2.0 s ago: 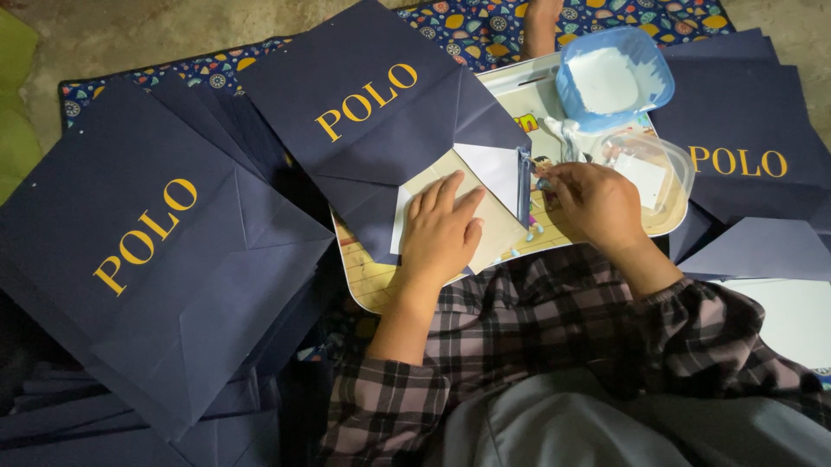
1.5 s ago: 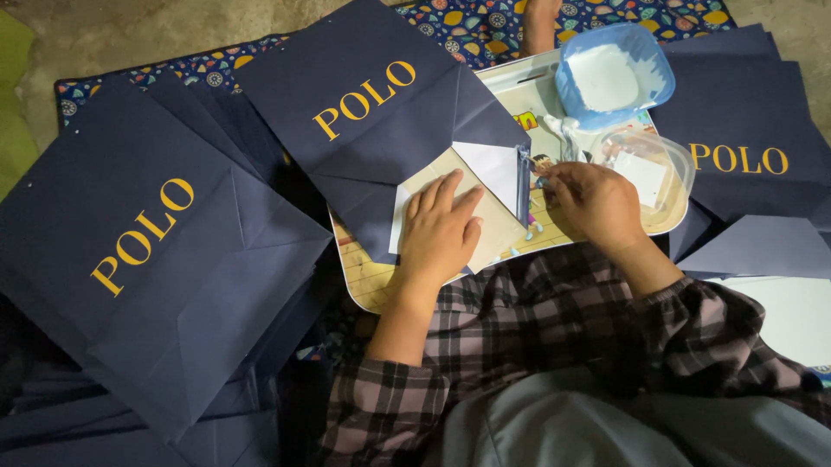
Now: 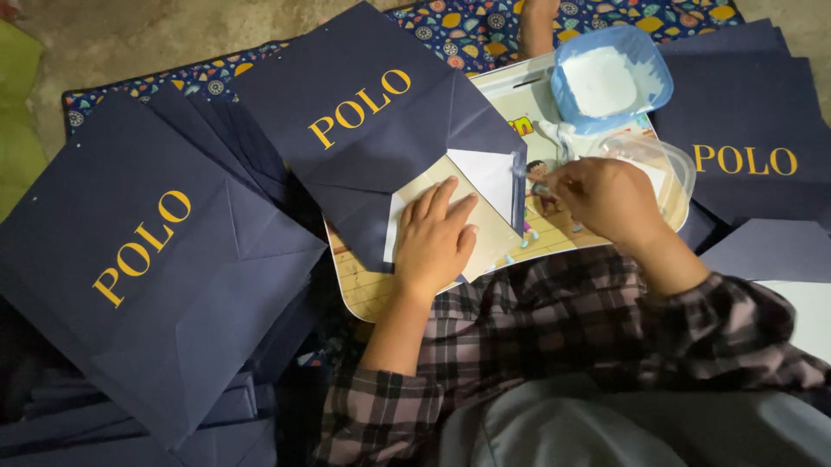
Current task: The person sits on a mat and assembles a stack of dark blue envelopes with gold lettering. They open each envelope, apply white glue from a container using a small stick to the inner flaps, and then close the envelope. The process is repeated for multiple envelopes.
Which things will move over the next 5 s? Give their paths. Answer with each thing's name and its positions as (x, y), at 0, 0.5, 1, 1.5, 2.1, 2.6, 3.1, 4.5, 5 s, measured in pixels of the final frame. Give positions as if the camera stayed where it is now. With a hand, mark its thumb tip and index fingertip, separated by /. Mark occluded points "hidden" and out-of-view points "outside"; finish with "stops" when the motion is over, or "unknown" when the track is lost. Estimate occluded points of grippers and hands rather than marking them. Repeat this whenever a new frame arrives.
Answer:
small glue applicator stick: (535, 178) (532, 189) (535, 194) (535, 182) (544, 177) (540, 179) (543, 188) (535, 246) (525, 248)
right hand: (560, 186)/(560, 178) (557, 199)/(555, 190) (563, 202)/(562, 195) (558, 196)/(559, 187) (572, 187)/(575, 175) (565, 199)/(563, 181) (563, 203)/(562, 191) (562, 255)/(560, 247) (554, 259)/(549, 250)

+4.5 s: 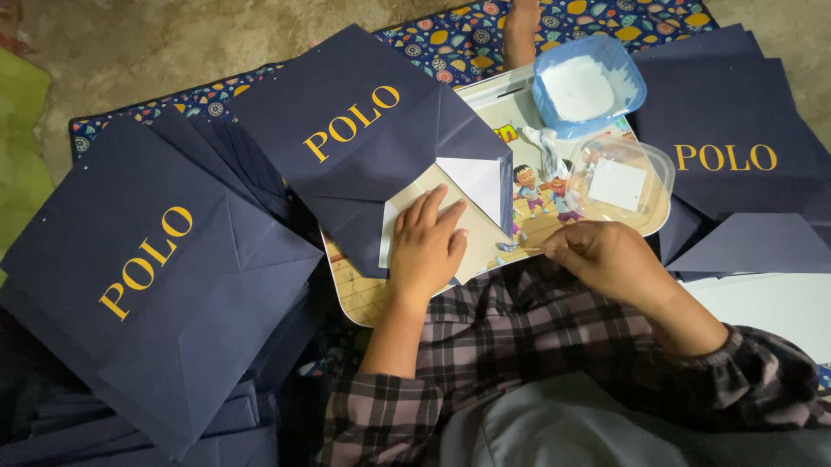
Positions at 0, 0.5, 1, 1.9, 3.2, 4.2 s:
small glue applicator stick: (525, 249) (516, 252) (506, 253) (505, 247) (600, 100) (545, 186)
left hand: (464, 232)/(462, 202) (463, 231)/(460, 202) (462, 230)/(460, 202) (432, 218)/(441, 183) (443, 229)/(444, 202) (440, 216)/(434, 202)
right hand: (550, 257)/(549, 249) (543, 261)/(539, 253) (529, 263)/(526, 254) (532, 255)/(525, 251) (626, 99)/(621, 109) (570, 182)/(564, 177)

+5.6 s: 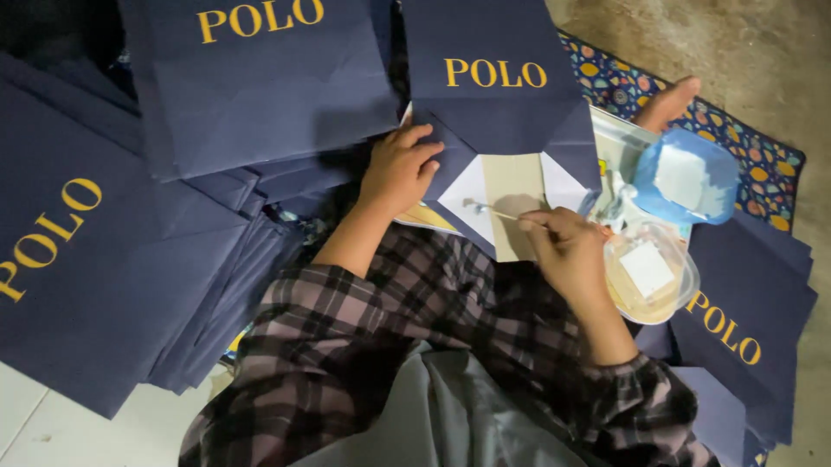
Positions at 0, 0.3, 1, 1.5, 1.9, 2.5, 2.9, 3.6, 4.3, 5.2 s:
small glue applicator stick: (500, 214) (461, 208) (491, 239) (448, 206) (455, 206) (452, 206) (467, 219) (489, 234) (499, 237) (488, 225)
right hand: (522, 222)/(521, 219) (480, 216)/(481, 209) (511, 248)/(512, 241) (468, 212)/(468, 207) (478, 210)/(479, 206) (477, 199)/(481, 201) (486, 204)/(489, 206) (508, 228)/(508, 225) (519, 252)/(522, 248) (508, 242)/(510, 235)

